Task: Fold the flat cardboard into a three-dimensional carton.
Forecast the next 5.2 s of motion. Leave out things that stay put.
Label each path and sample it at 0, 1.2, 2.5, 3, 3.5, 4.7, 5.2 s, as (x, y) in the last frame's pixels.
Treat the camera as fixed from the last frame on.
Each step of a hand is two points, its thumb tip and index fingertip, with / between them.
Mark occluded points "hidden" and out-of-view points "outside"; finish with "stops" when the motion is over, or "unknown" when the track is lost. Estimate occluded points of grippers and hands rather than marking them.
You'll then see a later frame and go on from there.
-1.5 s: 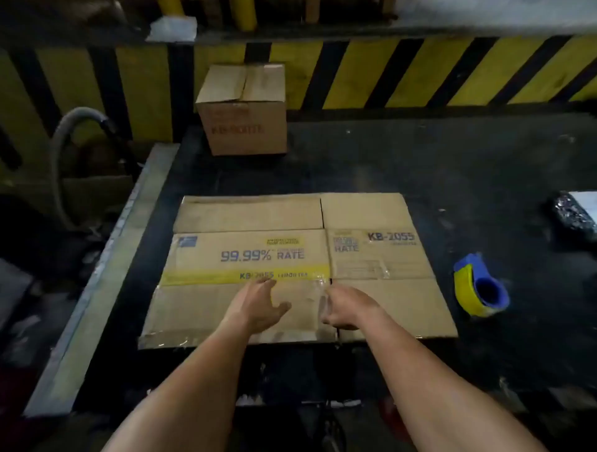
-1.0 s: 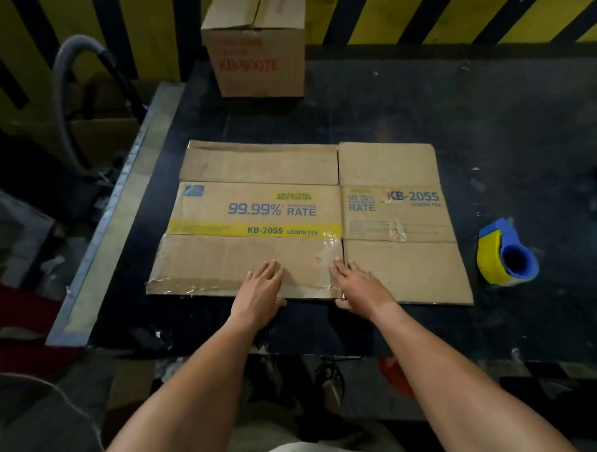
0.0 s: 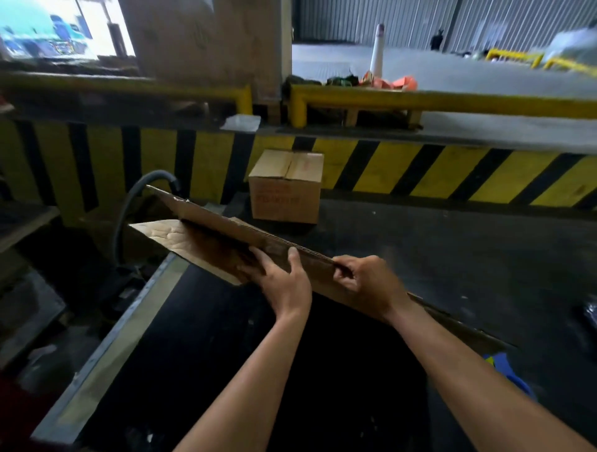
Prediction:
large brown KB-2055 cardboard carton: (298, 266) (332, 240) (317, 255) (313, 252) (316, 241) (307, 284) (308, 281)
left hand: (294, 246)/(248, 246) (319, 162)/(283, 161) (272, 174)/(279, 172) (264, 207)/(275, 174) (255, 198)/(268, 179) (250, 244)/(248, 209) (250, 238)/(251, 208)
right hand: (337, 270)/(329, 264) (340, 181)/(327, 191) (374, 191)/(372, 198) (373, 196)/(366, 172) (375, 199)/(369, 164) (373, 257)/(373, 216) (373, 261)/(379, 223)

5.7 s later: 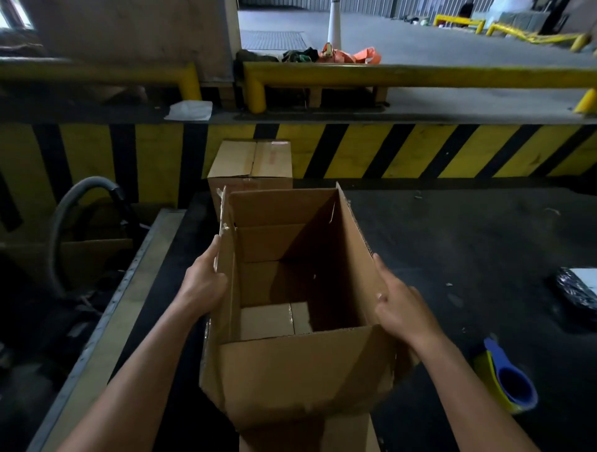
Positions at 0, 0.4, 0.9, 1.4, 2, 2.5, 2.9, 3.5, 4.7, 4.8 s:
large brown KB-2055 cardboard carton: (300, 317) (297, 317) (301, 325) (297, 321) (290, 295) (294, 299) (286, 304) (292, 320) (300, 324) (300, 321)
left hand: (219, 277)/(216, 229) (231, 288)/(211, 239) (228, 288)/(217, 242) (235, 282)/(223, 241) (242, 273)/(219, 227) (238, 277)/(228, 234) (233, 277)/(222, 234) (232, 279)/(216, 239) (281, 271)/(273, 249) (277, 255)/(269, 238)
right hand: (377, 294)/(376, 248) (372, 283)/(374, 245) (312, 340)/(327, 300) (308, 348)/(321, 315) (280, 206)/(290, 178) (279, 226)/(285, 235) (278, 262)/(283, 241) (345, 279)/(337, 229) (287, 366)/(324, 330) (287, 364)/(323, 331)

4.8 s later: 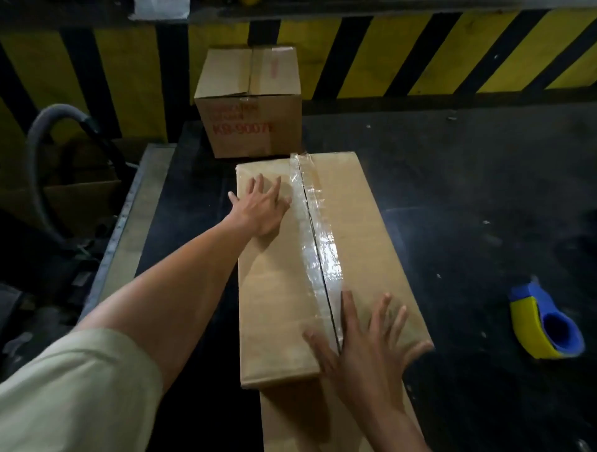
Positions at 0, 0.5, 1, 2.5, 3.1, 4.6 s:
large brown KB-2055 cardboard carton: (322, 275) (327, 269) (316, 257) (347, 304) (331, 303) (331, 303)
yellow and blue tape dispenser: (545, 322) (545, 322) (545, 322) (545, 322) (547, 321) (292, 258)
left hand: (288, 195)/(277, 175) (301, 161)/(292, 157) (258, 166)/(245, 167) (262, 274)/(237, 259) (474, 291)/(449, 253) (231, 302)/(215, 272)
right hand: (311, 328)/(350, 286) (324, 309)/(396, 294) (347, 303)/(420, 269) (445, 266)/(456, 236) (529, 344)/(547, 334) (293, 283)/(294, 221)

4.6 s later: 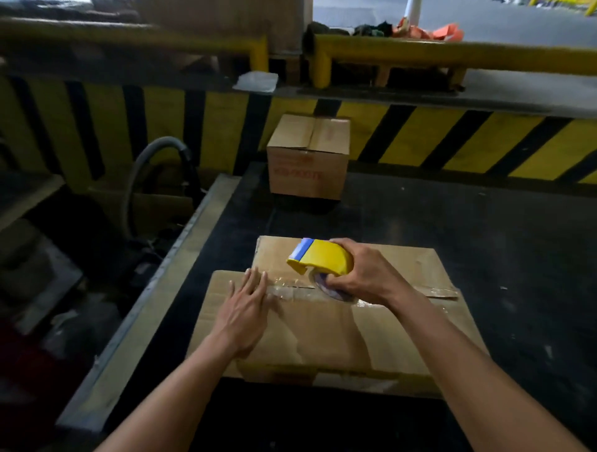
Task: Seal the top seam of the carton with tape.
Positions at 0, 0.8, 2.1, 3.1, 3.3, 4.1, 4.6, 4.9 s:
yellow and blue tape dispenser: (324, 265) (278, 273) (284, 264) (302, 246) (303, 249) (312, 241) stops
left hand: (270, 291)/(262, 269) (247, 285)/(256, 277) (255, 260)/(267, 254) (266, 262)/(271, 241) (260, 243)/(273, 231) (269, 236)/(277, 230) (275, 241)/(281, 231) (280, 239)/(286, 229)
right hand: (323, 278)/(330, 236) (283, 275)/(269, 244) (296, 271)/(278, 237) (313, 253)/(297, 221) (316, 256)/(298, 223) (326, 247)/(305, 217) (320, 253)/(305, 212) (316, 257)/(308, 217)

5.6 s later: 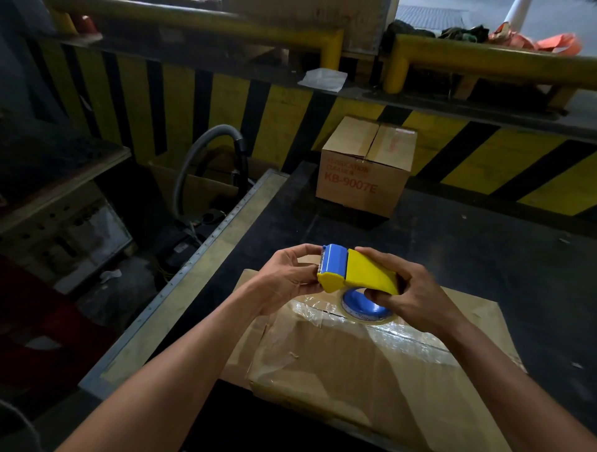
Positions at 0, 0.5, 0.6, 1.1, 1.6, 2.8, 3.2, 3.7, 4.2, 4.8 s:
yellow and blue tape dispenser: (359, 279) (364, 272) (365, 273) (359, 289) (358, 287) (365, 291) (352, 291) (345, 291) (338, 289) (322, 299)
left hand: (327, 269)/(331, 253) (327, 275)/(332, 252) (327, 275)/(335, 256) (313, 291)/(333, 268) (310, 286)/(325, 265) (304, 262)/(301, 266) (288, 253)/(292, 258) (284, 256)/(286, 262) (285, 258)/(286, 263) (275, 274)/(278, 280)
right hand: (363, 294)/(363, 247) (368, 286)/(365, 240) (368, 287)/(365, 241) (366, 304)/(357, 254) (362, 307)/(357, 253) (370, 311)/(367, 256) (353, 307)/(351, 256) (345, 305)/(344, 254) (335, 300)/(335, 253) (319, 308)/(318, 267)

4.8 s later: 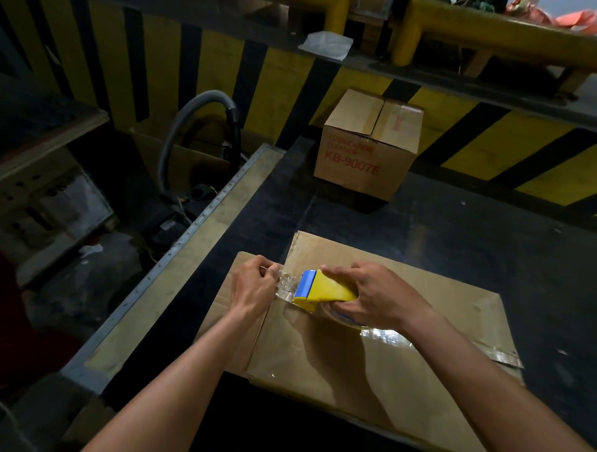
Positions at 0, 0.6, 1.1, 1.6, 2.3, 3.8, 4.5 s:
yellow and blue tape dispenser: (328, 292) (323, 293) (324, 291) (328, 293) (342, 299) (394, 317) (406, 325)
left hand: (276, 262)/(278, 269) (278, 271)/(275, 282) (291, 288)/(294, 263) (285, 285)/(283, 259) (291, 288)/(291, 261) (322, 305)/(315, 275) (353, 312)/(343, 277)
right hand: (326, 302)/(324, 257) (323, 297)/(319, 258) (322, 296)/(316, 258) (324, 296)/(321, 265) (338, 311)/(331, 271) (391, 321)/(377, 287) (401, 337)/(390, 294)

